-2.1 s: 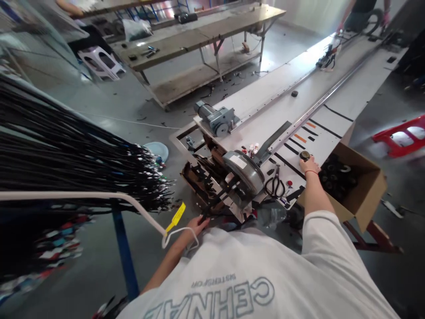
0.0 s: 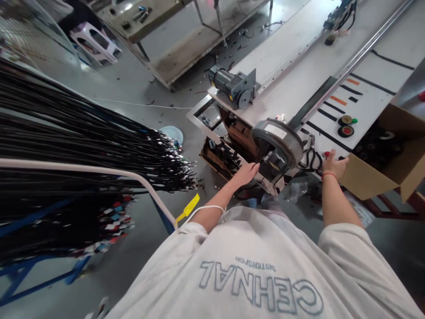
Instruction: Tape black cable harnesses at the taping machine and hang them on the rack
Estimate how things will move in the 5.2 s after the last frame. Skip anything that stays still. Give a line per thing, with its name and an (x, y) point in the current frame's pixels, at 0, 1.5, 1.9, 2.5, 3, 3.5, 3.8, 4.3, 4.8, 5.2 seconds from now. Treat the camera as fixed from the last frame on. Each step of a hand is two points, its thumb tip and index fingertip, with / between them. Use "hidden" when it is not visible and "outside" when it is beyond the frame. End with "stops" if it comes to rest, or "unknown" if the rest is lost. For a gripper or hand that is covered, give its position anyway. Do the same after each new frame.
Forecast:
black cable harness: (264, 160) hidden (259, 164) (259, 168) (257, 164) (251, 177) (253, 170) (259, 164) (251, 172) (256, 169)

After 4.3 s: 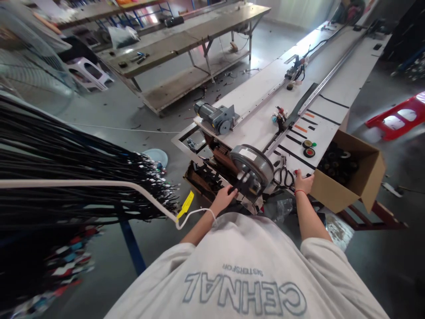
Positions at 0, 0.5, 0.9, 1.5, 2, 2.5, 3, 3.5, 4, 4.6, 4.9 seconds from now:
black cable harness: (238, 184) (232, 192) (235, 189) (238, 183) (238, 182) (245, 184) (243, 184) (244, 174) (240, 182) (235, 178) (234, 171)
left hand: (237, 190)/(235, 193) (231, 202)/(225, 205) (231, 197)/(228, 205) (237, 185)/(237, 193) (236, 182)/(236, 186) (253, 188)/(253, 193) (254, 186)/(253, 193) (248, 172)/(246, 172) (238, 183)/(238, 192) (230, 176)/(234, 176) (231, 165)/(223, 161)

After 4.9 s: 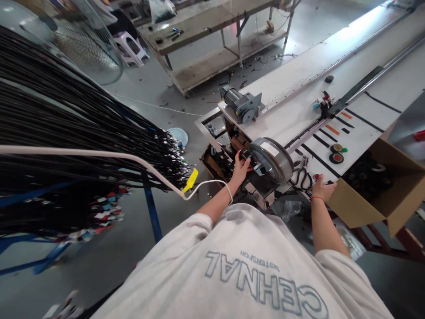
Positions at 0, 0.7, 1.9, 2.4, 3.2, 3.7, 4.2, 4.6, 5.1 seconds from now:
black cable harness: (251, 163) (249, 177) (251, 181) (258, 168) (252, 161) (250, 158) (260, 170) (264, 171) (258, 185)
black-handled scissors: (303, 175) (303, 175) (303, 175) (303, 175) (307, 178) (259, 180) (304, 184) (299, 170) (299, 170)
left hand: (249, 157)/(241, 151) (250, 181)/(248, 186) (247, 183)/(244, 191) (259, 163)/(257, 170) (252, 159)/(248, 152) (248, 156)/(243, 141) (257, 171)/(261, 167) (263, 175)/(266, 168) (260, 188)/(255, 190)
right hand: (320, 175)/(334, 182) (318, 174)/(334, 181) (323, 177)/(335, 184) (266, 126)/(269, 137) (302, 191)/(304, 188) (259, 168)/(257, 187) (297, 185)/(301, 195) (331, 156)/(334, 152) (339, 154)/(344, 152)

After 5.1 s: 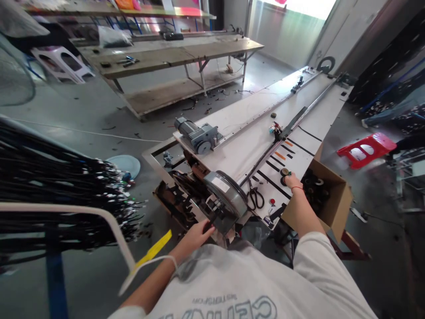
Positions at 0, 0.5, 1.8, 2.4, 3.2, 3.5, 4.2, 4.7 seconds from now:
black cable harness: (215, 222) (210, 223) (211, 203) (210, 206) (211, 209) (214, 211) (206, 217) (197, 223)
left hand: (216, 226)/(212, 228) (208, 228)/(205, 243) (205, 206)/(207, 214) (206, 208)/(205, 218) (207, 209)/(213, 221) (210, 213)/(211, 228) (199, 233)/(197, 236) (191, 239)/(190, 243)
right hand: (287, 177)/(291, 174) (286, 177)/(291, 174) (215, 205)/(217, 202) (213, 208)/(217, 204) (252, 195)/(255, 184) (276, 198)/(280, 204) (275, 197)/(283, 207) (276, 197)/(283, 207)

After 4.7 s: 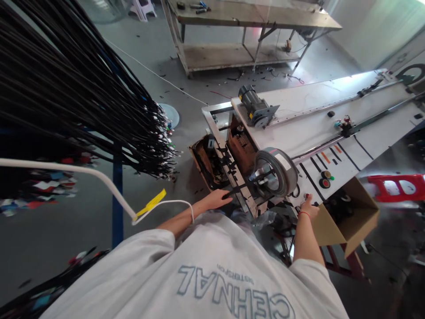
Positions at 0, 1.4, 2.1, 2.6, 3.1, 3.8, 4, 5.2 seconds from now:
black cable harness: (239, 188) (237, 191) (247, 184) (250, 182) (232, 188) (237, 187) (241, 187) (268, 185)
left hand: (233, 198)/(229, 200) (228, 201)/(228, 199) (244, 191)/(241, 192) (249, 189)/(246, 190) (222, 201)/(215, 203) (231, 196)/(228, 198) (237, 193)/(234, 196) (271, 199)/(273, 175)

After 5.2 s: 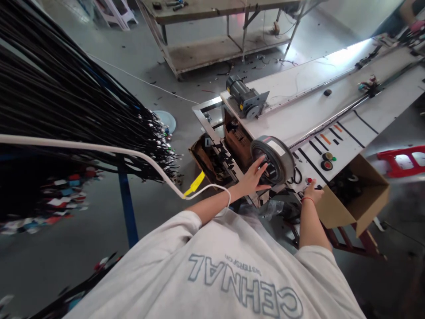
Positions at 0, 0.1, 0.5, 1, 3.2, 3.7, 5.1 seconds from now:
black cable harness: (264, 174) (268, 174) (261, 173) (238, 181) (219, 167) (221, 181) (235, 187)
left hand: (269, 187)/(268, 163) (272, 184)/(274, 165) (267, 180)/(256, 157) (229, 194)/(226, 195) (203, 173)/(197, 171) (214, 191)/(212, 190) (240, 185)/(242, 187)
right hand: (313, 180)/(316, 189) (313, 180)/(316, 189) (311, 179)/(316, 190) (311, 180)/(316, 190) (282, 187)/(280, 184) (246, 158)/(244, 173) (241, 177)/(242, 182)

